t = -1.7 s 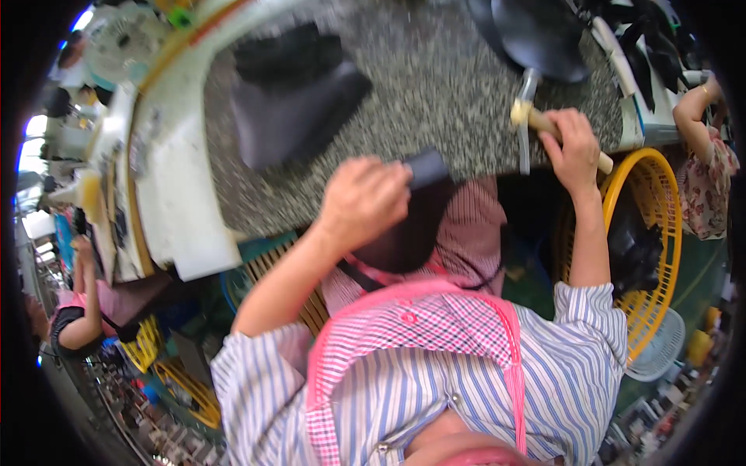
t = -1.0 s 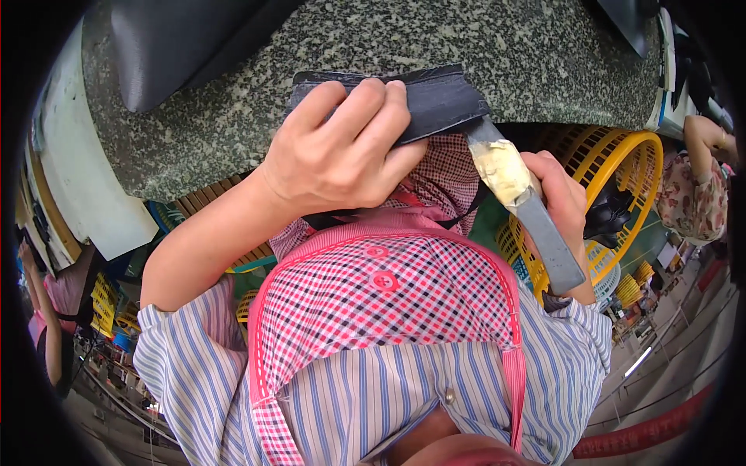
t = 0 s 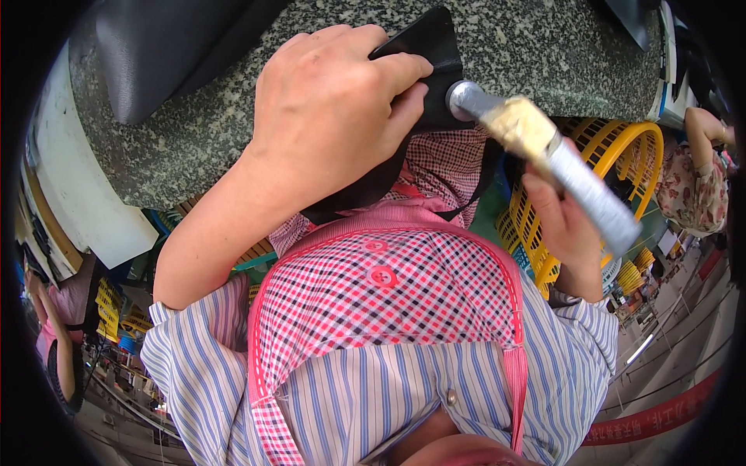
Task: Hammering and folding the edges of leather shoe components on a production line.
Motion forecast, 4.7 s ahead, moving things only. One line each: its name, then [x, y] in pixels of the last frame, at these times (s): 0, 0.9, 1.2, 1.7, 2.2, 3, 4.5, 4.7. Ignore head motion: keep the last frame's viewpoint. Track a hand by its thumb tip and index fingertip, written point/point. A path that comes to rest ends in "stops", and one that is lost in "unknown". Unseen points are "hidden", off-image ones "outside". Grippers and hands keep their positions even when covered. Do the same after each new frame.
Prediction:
hammer with taped head and wooden handle: [525, 132] [514, 146] [522, 145] [542, 99] [485, 105] [497, 137] [595, 139] [543, 59]
black leather shoe upper: [414, 105] [404, 116] [400, 119] [395, 114] [386, 115] [391, 125] [390, 88] [389, 90]
left hand: [405, 83]/[425, 65] [372, 136]/[391, 118] [365, 126]/[381, 107] [369, 98]/[386, 79] [359, 105]/[384, 86] [350, 125]/[373, 97] [333, 100]/[342, 73] [337, 105]/[349, 77]
right hand: [526, 180]/[529, 146] [516, 165]/[519, 151] [512, 176]/[519, 154] [544, 148]/[545, 128] [505, 149]/[506, 114] [506, 158]/[519, 152] [508, 123]/[505, 80] [493, 116]/[490, 77]

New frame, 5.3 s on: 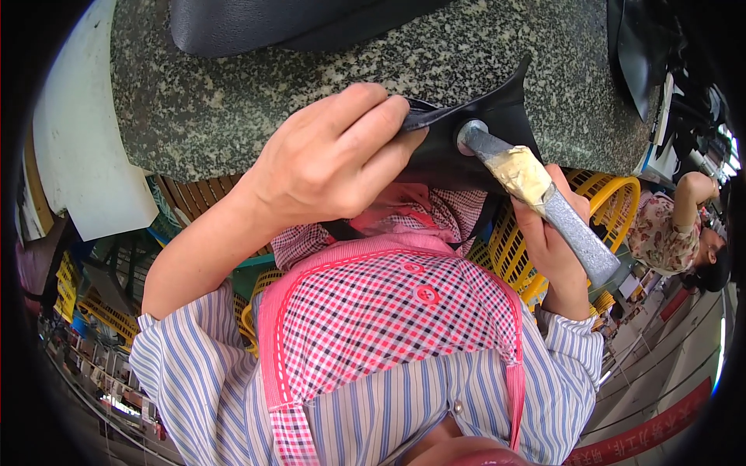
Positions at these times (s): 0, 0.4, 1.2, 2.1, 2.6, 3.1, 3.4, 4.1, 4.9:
hammer with taped head and wooden handle: [521, 175] [618, 188] [606, 149] [520, 89] [484, 101] [480, 99] [488, 92] [622, 103] [599, 122]
black leather shoe upper: [455, 146] [464, 122] [451, 116] [434, 114] [446, 113] [439, 113] [436, 115] [465, 118] [445, 129]
left hand: [382, 151]/[410, 126] [399, 115]/[424, 96] [390, 85]/[398, 66] [390, 128]/[392, 86] [391, 126]/[394, 87] [398, 125]/outside [398, 128]/outside [409, 101]/[345, 19] [395, 142]/[405, 99]
right hand: [517, 194]/[523, 184] [542, 177]/[562, 161] [547, 145]/[551, 129] [539, 131]/[548, 121] [528, 133]/[541, 129] [528, 135]/[538, 115] [520, 135]/[529, 106] [543, 138]/[551, 121] [544, 147]/[577, 109]

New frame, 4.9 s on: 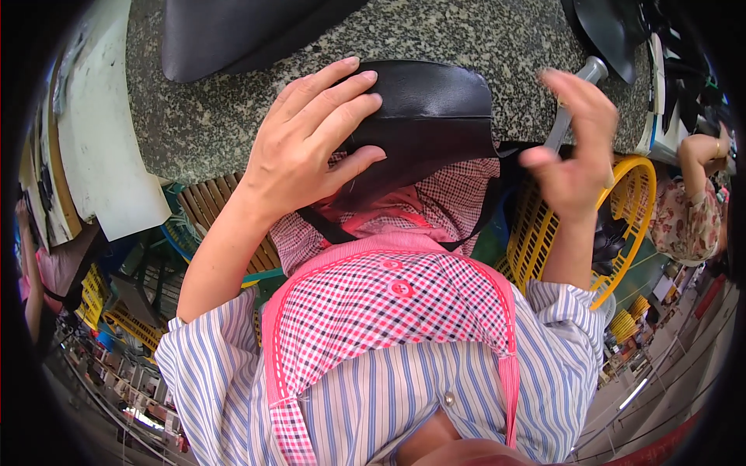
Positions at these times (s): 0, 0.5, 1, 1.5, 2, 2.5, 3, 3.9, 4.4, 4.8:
black leather shoe upper: [414, 128] [407, 161] [407, 154] [409, 149] [405, 153] [401, 137] [401, 88] [447, 104] [602, 34] [602, 34]
black leather shoe upper: [245, 29] [245, 29] [245, 29] [245, 29] [245, 29] [245, 29] [245, 29] [245, 29] [277, 1] [129, 151]
left hand: [371, 147]/[370, 106] [385, 147]/[377, 142] [384, 144]/[379, 137] [394, 150]/[386, 123] [393, 147]/[383, 135] [378, 146]/[350, 64] [378, 97]/[317, 1] [376, 120]/[370, 102] outside unknown
right hand: [516, 130]/[544, 85] [460, 145]/[457, 132] [475, 137]/[466, 116] [468, 141]/[468, 129] [472, 129]/[460, 123] [485, 129]/[479, 111] [467, 115]/[474, 49] [523, 117]/[533, 76] outside outside

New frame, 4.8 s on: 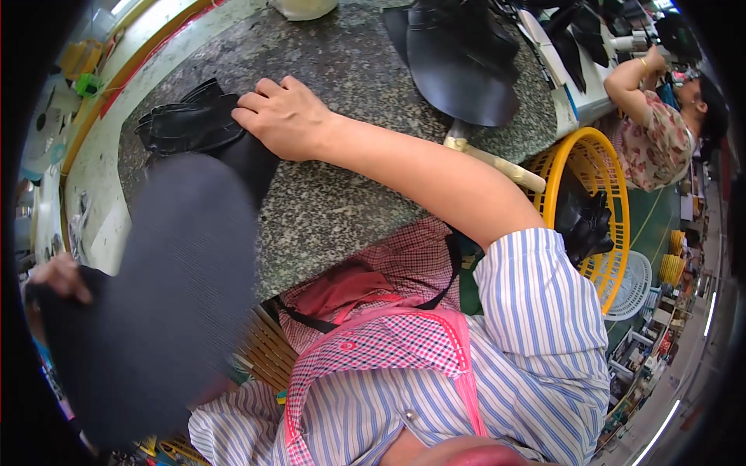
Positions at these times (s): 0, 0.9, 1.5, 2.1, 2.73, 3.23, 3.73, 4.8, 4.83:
hammer with taped head and wooden handle: [464, 148] [477, 152] [412, 265] [412, 224] [390, 235] [410, 229] [371, 187] [395, 208] [402, 201]
black leather shoe upper: [163, 297] [368, 239] [351, 242] [359, 229] [360, 237] [354, 242] [354, 232] [347, 235] [346, 236]
left hand: [54, 284]/[59, 268] [341, 248]/[343, 233] [348, 263]/[362, 240] [335, 226]/[335, 209] [337, 234]/[335, 221] [322, 258]/[320, 245] [318, 244]/[317, 235] [309, 261]/[311, 243] [308, 259]/[311, 242]
right hand: [266, 124]/[243, 111] [484, 175]/[485, 161] [438, 277]/[419, 250] [443, 255]/[426, 227] [417, 248]/[417, 235] [425, 256]/[424, 238] [396, 216]/[387, 196] [402, 243]/[405, 225] [396, 240]/[403, 219]

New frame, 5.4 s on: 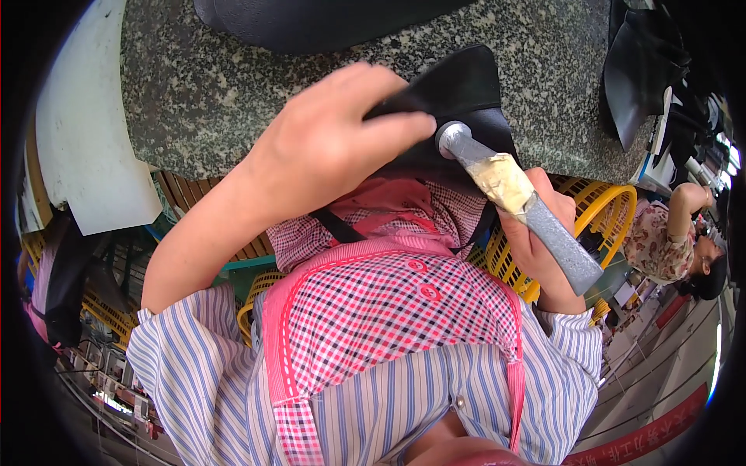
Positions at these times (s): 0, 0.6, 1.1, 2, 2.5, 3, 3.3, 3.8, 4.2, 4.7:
hammer with taped head and wooden handle: [504, 183] [635, 228] [480, 197] [622, 195] [476, 184] [473, 176] [518, 135] [473, 124] [471, 123] [449, 123]
black leather shoe upper: [455, 122] [453, 121] [450, 119] [446, 120] [439, 111] [434, 109] [428, 115] [421, 115] stops
left hand: [381, 146]/[417, 123] [386, 122]/[407, 105] [379, 130]/[403, 110] [373, 125]/[382, 102] [372, 121]/[391, 100] [368, 94]/[376, 79] [373, 87]/[376, 74] [358, 76]/[341, 46] [362, 119]/[363, 96] [365, 121]/[367, 90]
right hand: [497, 201]/[508, 190] [537, 187]/[549, 157] [485, 211]/[502, 198] [515, 176]/[524, 137] [486, 197]/[504, 185] [480, 196]/[498, 185] [506, 155]/[518, 136] [484, 149]/[505, 150] [489, 146]/[508, 149] [506, 138]/[507, 114]

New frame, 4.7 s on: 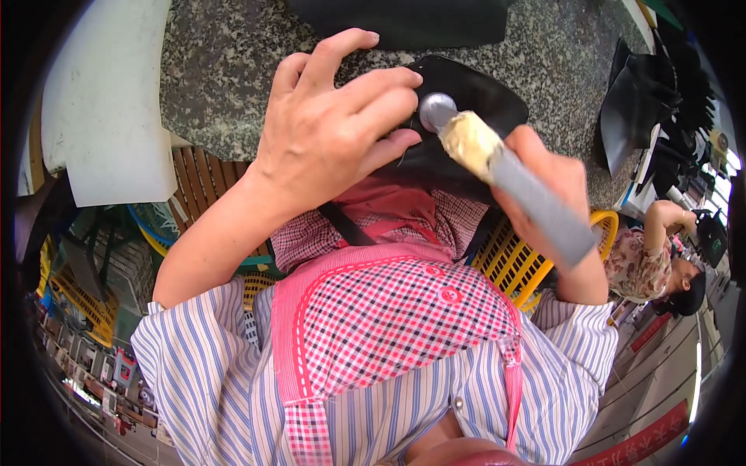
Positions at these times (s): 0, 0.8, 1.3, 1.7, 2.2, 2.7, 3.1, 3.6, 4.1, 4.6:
hammer with taped head and wooden handle: [472, 144] [475, 117] [575, 171] [575, 158] stops
black leather shoe upper: [449, 130] [456, 136] [463, 132] [458, 145] [459, 215] [455, 212] [456, 208] [472, 200] [572, 160] [630, 108]
black leather shoe upper: [402, 19] [402, 19] [402, 19] [402, 19] [402, 19] [402, 19] [402, 19] [402, 19] [402, 19] outside
left hand: [395, 133]/[405, 104] [402, 144]/[430, 3] [384, 149]/[435, 77] [405, 173]/[427, 129] [436, 195]/[432, 174] [432, 176]/[431, 178] [425, 173]/[432, 163] [434, 174]/[443, 158] [505, 219]/[576, 144] outside
right hand: [518, 163]/[521, 142] [512, 147]/[510, 121] [548, 182]/[558, 174] [563, 177]/[585, 156] [486, 214]/[482, 189] [489, 197]/[480, 186] [493, 197]/[488, 188] [517, 195]/[513, 186] [620, 202]/[628, 191] [578, 23]/[593, 7]

